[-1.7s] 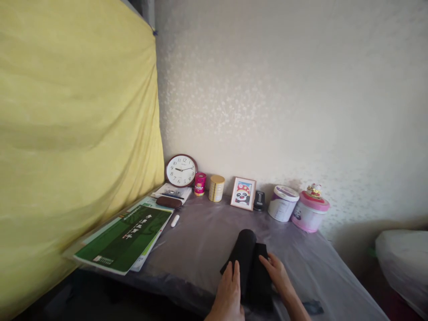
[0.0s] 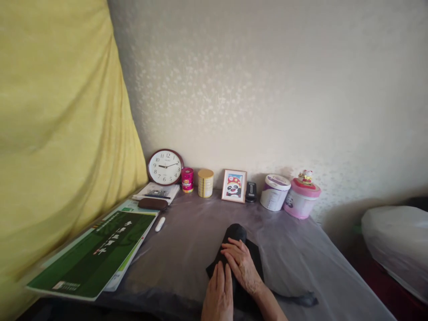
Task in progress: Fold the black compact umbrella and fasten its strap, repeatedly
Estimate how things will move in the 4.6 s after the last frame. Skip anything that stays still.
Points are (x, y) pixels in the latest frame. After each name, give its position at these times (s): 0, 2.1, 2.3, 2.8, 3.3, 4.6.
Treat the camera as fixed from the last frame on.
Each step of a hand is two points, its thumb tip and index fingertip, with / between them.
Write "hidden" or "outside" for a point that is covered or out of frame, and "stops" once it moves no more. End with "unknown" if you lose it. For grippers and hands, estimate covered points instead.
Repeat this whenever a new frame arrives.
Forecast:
left hand: (217, 291)/(228, 265) (219, 302)/(218, 261) (220, 306)/(217, 263) (220, 307)/(217, 263) (220, 309)/(218, 266) (220, 305)/(226, 274)
right hand: (228, 254)/(220, 253) (246, 277)/(241, 262) (261, 256)/(254, 257) (256, 257)/(257, 253) (230, 240)/(232, 234) (224, 243)/(218, 248)

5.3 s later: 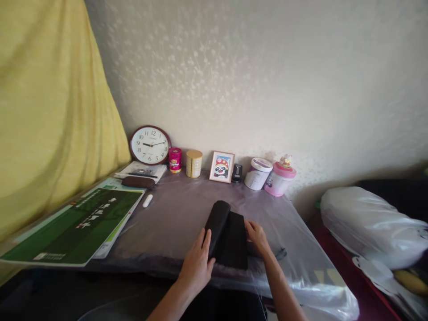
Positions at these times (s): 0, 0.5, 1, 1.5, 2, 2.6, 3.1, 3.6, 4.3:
right hand: (246, 221)/(242, 224) (228, 218)/(228, 215) (210, 216)/(211, 211) (207, 219)/(204, 223) (205, 226)/(201, 227) (228, 203)/(225, 201) (234, 221)/(234, 218) (219, 216)/(222, 208) (208, 225)/(204, 218)

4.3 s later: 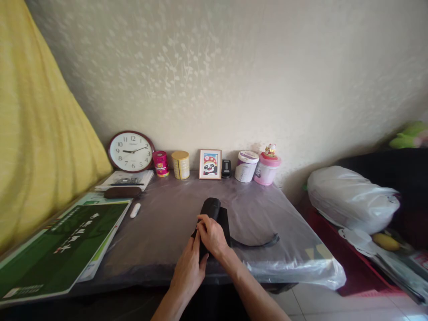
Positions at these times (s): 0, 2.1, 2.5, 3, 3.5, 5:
left hand: (203, 252)/(201, 231) (222, 276)/(217, 270) (221, 273)/(214, 257) (222, 274)/(211, 250) (220, 275)/(212, 249) (213, 279)/(205, 241)
right hand: (201, 223)/(196, 218) (212, 212)/(213, 208) (214, 209)/(217, 204) (217, 209)/(216, 205) (215, 209)/(214, 209) (213, 215)/(209, 215)

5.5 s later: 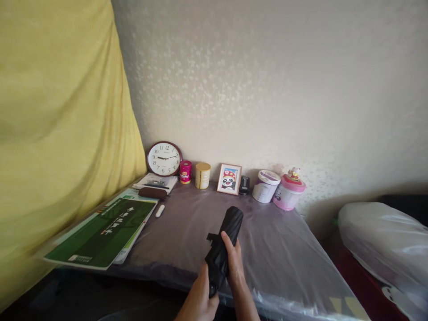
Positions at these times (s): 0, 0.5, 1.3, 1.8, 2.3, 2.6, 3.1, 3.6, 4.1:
black compact umbrella: (223, 247) (221, 244) (220, 247) (220, 247) (219, 250) (218, 252) (218, 250) (218, 249) (213, 243)
right hand: (225, 234)/(224, 230) (223, 237)/(227, 231) (228, 250)/(228, 249) (219, 246)/(213, 241) (261, 234)/(259, 232) (234, 243)/(230, 237) (233, 252)/(226, 243) (249, 255)/(242, 247) (248, 255)/(241, 251)

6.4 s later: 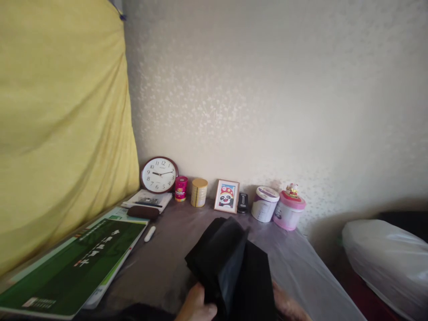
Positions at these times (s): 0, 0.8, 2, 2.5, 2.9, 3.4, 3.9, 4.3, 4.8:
black compact umbrella: (226, 266) (236, 280) (227, 272) (229, 275) (226, 271) (229, 277) (227, 275) stops
left hand: (212, 309)/(219, 286) (203, 320)/(211, 272) (204, 297)/(216, 276) unknown
right hand: (257, 289)/(257, 290) (253, 257)/(245, 240) (216, 248)/(213, 252) (231, 237)/(227, 241) (227, 231)/(226, 241) (260, 264)/(259, 266) (233, 252)/(231, 249) (215, 254)/(218, 247) (211, 254)/(206, 260)

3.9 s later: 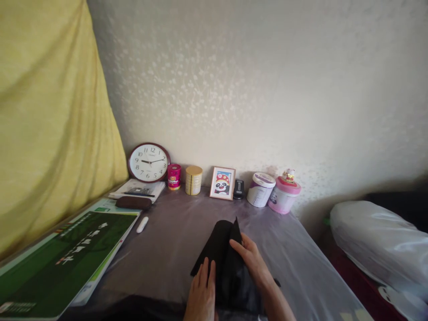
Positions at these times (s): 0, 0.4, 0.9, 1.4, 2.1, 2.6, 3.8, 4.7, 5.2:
left hand: (205, 316)/(212, 263) (204, 310)/(209, 273) (211, 300)/(215, 270) (204, 300)/(216, 270) (205, 306)/(215, 261) (208, 304)/(215, 260) (207, 307)/(210, 269) (215, 290)/(215, 267) (210, 300)/(218, 272)
right hand: (231, 240)/(228, 236) (213, 241)/(215, 234) (208, 242)/(203, 248) (210, 249)/(204, 248) (216, 237)/(210, 235) (256, 243)/(256, 241) (213, 237)/(216, 229) (207, 247)/(201, 250) (212, 234)/(207, 237)

